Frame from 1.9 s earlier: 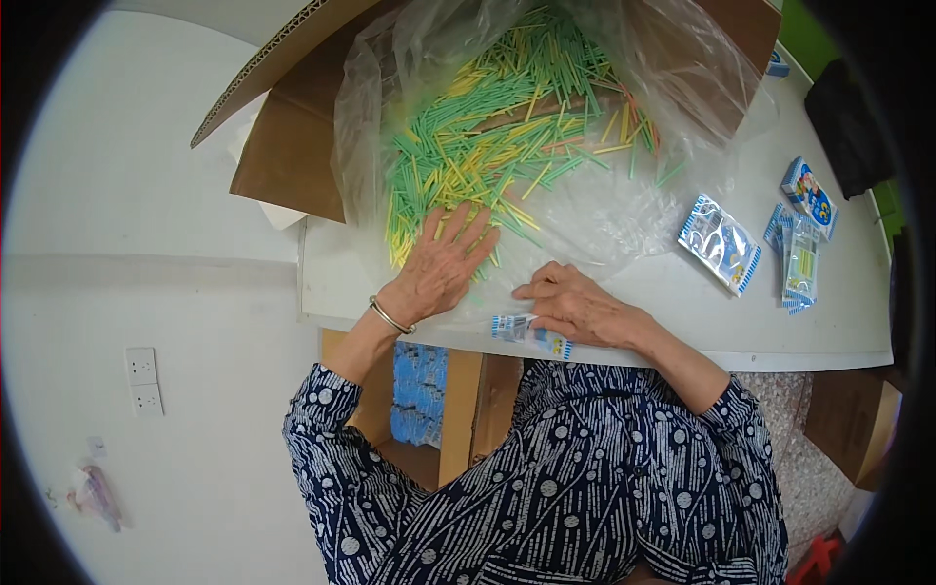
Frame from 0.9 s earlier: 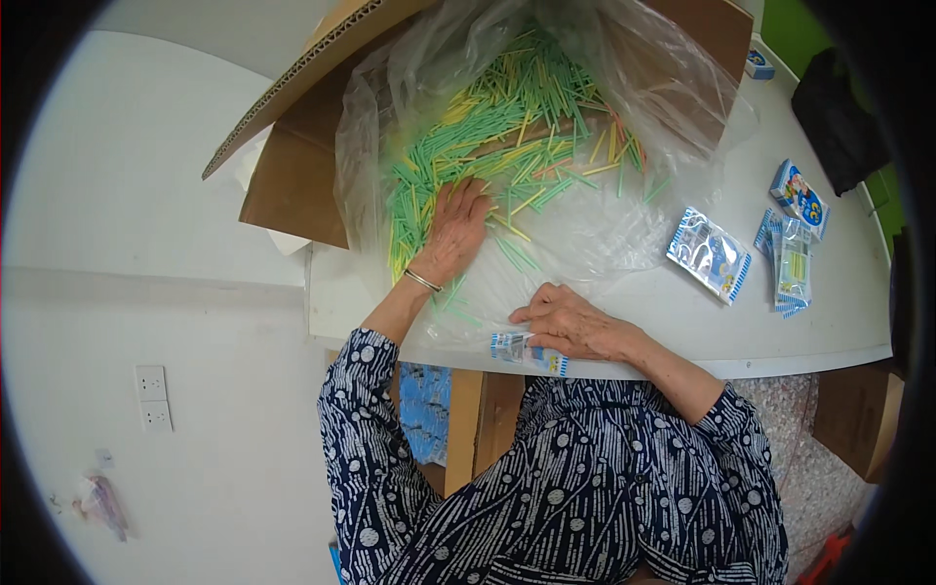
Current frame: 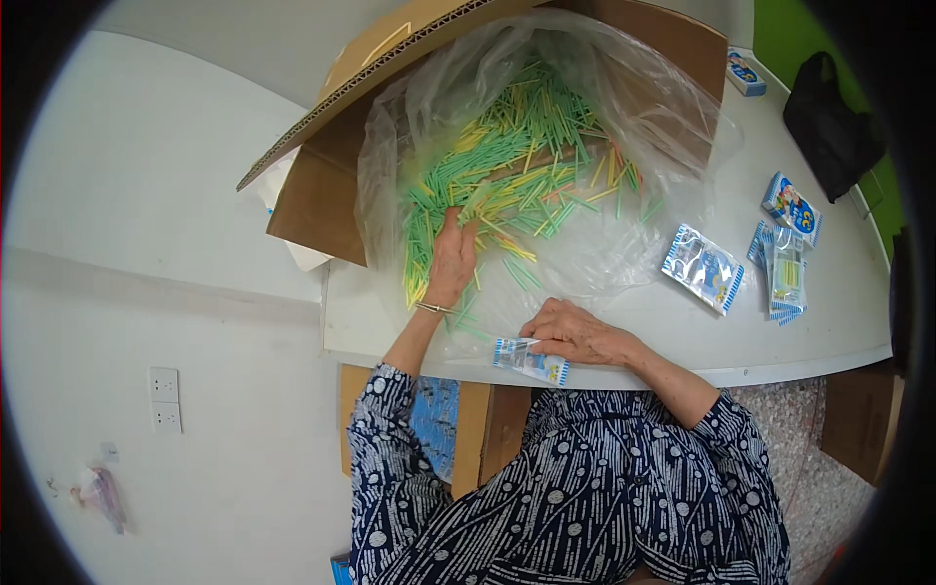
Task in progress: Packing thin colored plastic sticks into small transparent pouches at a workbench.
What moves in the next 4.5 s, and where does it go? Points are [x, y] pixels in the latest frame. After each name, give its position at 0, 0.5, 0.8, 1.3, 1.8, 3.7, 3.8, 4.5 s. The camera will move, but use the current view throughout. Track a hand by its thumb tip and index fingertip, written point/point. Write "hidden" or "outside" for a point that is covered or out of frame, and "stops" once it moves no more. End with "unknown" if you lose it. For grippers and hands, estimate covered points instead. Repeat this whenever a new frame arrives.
clear pouch with blue striped edges: [529, 361] [530, 359] [526, 354] [565, 282] [581, 291] [778, 271] [783, 274] [789, 270]
bunch of green and yellow sticks: [474, 203] [476, 237] [480, 237] [490, 227] [525, 240] hidden hidden hidden
left hand: [474, 227]/[469, 214] [492, 233]/[485, 221] [493, 232]/[492, 226] [460, 199]/[480, 201] [504, 210]/[530, 214] [599, 284]/[599, 248] [601, 286]/[602, 251] [613, 296]/[617, 269]
right hand: [535, 353]/[530, 343] [536, 353]/[529, 337] [537, 342]/[531, 335] [578, 276]/[573, 289] [594, 287]/[584, 290] [768, 287]/[764, 284] [783, 286]/[779, 283] [718, 264]/[726, 249]

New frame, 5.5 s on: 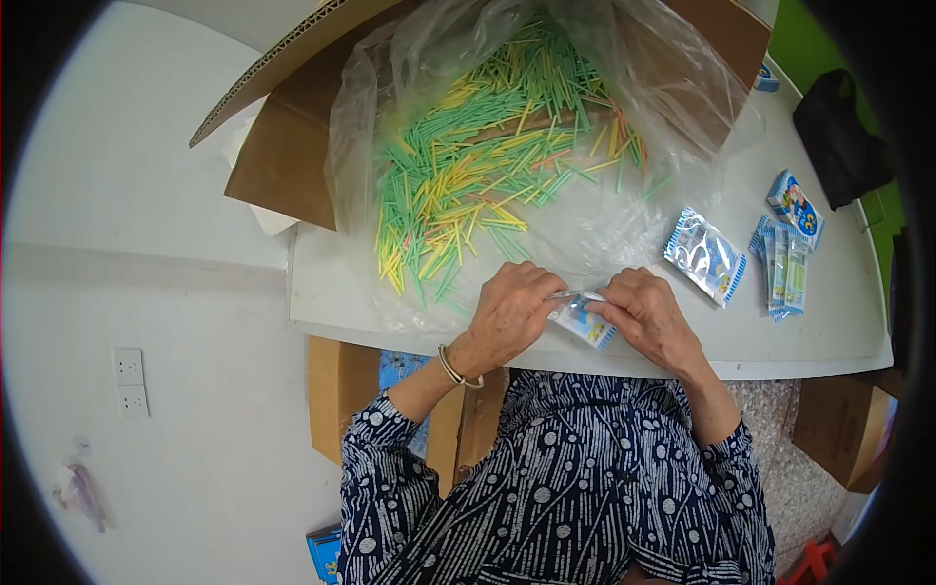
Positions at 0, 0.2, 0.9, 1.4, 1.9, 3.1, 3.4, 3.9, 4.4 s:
clear pouch with blue striped edges: [582, 316] [562, 306] [555, 300] [554, 301] [556, 295] [560, 274] [572, 270] [572, 276] [579, 282]
bunch of green, yellow and orange sticks: hidden hidden hidden hidden [429, 173] [473, 215] [489, 205] [492, 197] [533, 227]
left hand: [561, 299]/[560, 291] [522, 286]/[518, 265] [439, 255]/[443, 208] [438, 210]/[441, 193] [442, 177]/[446, 172] [489, 210]/[496, 213] [466, 173]/[487, 178] [472, 170]/[496, 173] [526, 203]/[542, 207]
right hand: [596, 310]/[606, 303] [579, 302]/[591, 301] [573, 291]/[587, 294] [570, 293]/[584, 295] [571, 288]/[589, 292] [579, 276]/[582, 282] [589, 269]/[584, 282] [590, 280]/[583, 290] [593, 283]/[584, 289]

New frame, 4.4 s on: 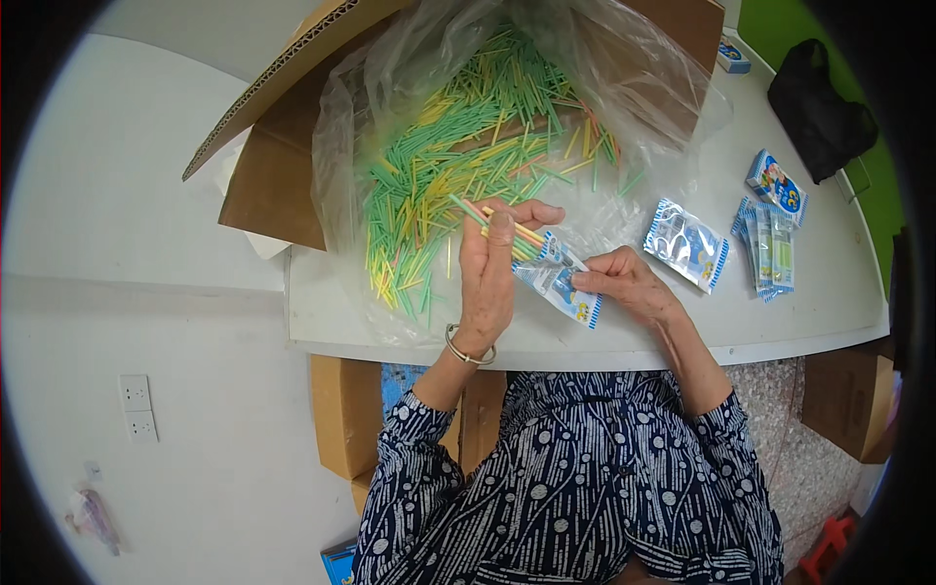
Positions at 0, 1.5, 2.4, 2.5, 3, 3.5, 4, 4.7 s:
clear pouch with blue striped edges: [560, 281] [622, 290] [585, 283] [584, 285] [584, 292] [584, 286] [583, 278] [581, 267]
small bunch of green and yellow sticks: hidden hidden [499, 194] [525, 203] [549, 220] [568, 239] hidden hidden
left hand: [498, 209]/[515, 212] [471, 252]/[481, 232] [521, 211]/[529, 209] [543, 220]/[553, 216] [571, 239]/[579, 222] [574, 257]/[578, 220] [570, 232]/[565, 212] [588, 256]/[585, 244]
right hand: [575, 281]/[567, 288] [620, 302]/[619, 311] [589, 283]/[581, 293] [587, 287]/[579, 294] [583, 297]/[575, 300] [581, 293]/[569, 293] [584, 279]/[570, 284] [585, 278]/[573, 279]

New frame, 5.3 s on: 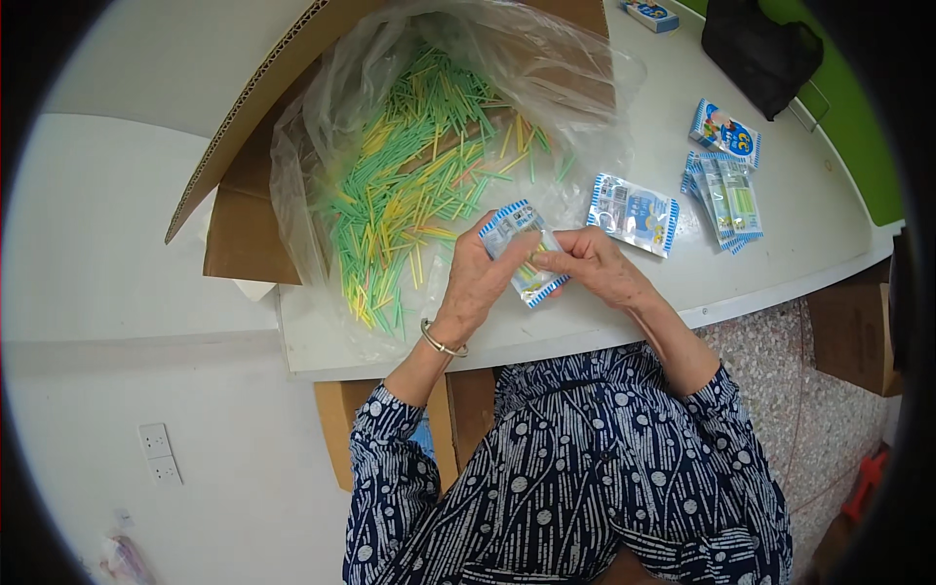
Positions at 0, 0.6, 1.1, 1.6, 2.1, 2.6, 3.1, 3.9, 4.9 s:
clear pouch with blue striped edges: [525, 254] [522, 252] [523, 248] [525, 263] [533, 280] [546, 296] stops
left hand: [533, 236]/[534, 233] [529, 254]/[530, 245] [516, 249]/[520, 229] [505, 242]/[495, 214] [496, 257]/[501, 252] [516, 278]/[523, 267] [520, 278]/[523, 265] [511, 270]/[517, 261] [510, 270]/[514, 260]
right hand: [540, 259]/[527, 263] [535, 268]/[527, 269] [540, 260]/[529, 262] [544, 268]/[541, 279] [551, 283]/[547, 290] [555, 298]/[564, 307] [553, 293]/[572, 297] [554, 291]/[558, 300] [552, 293]/[546, 300]

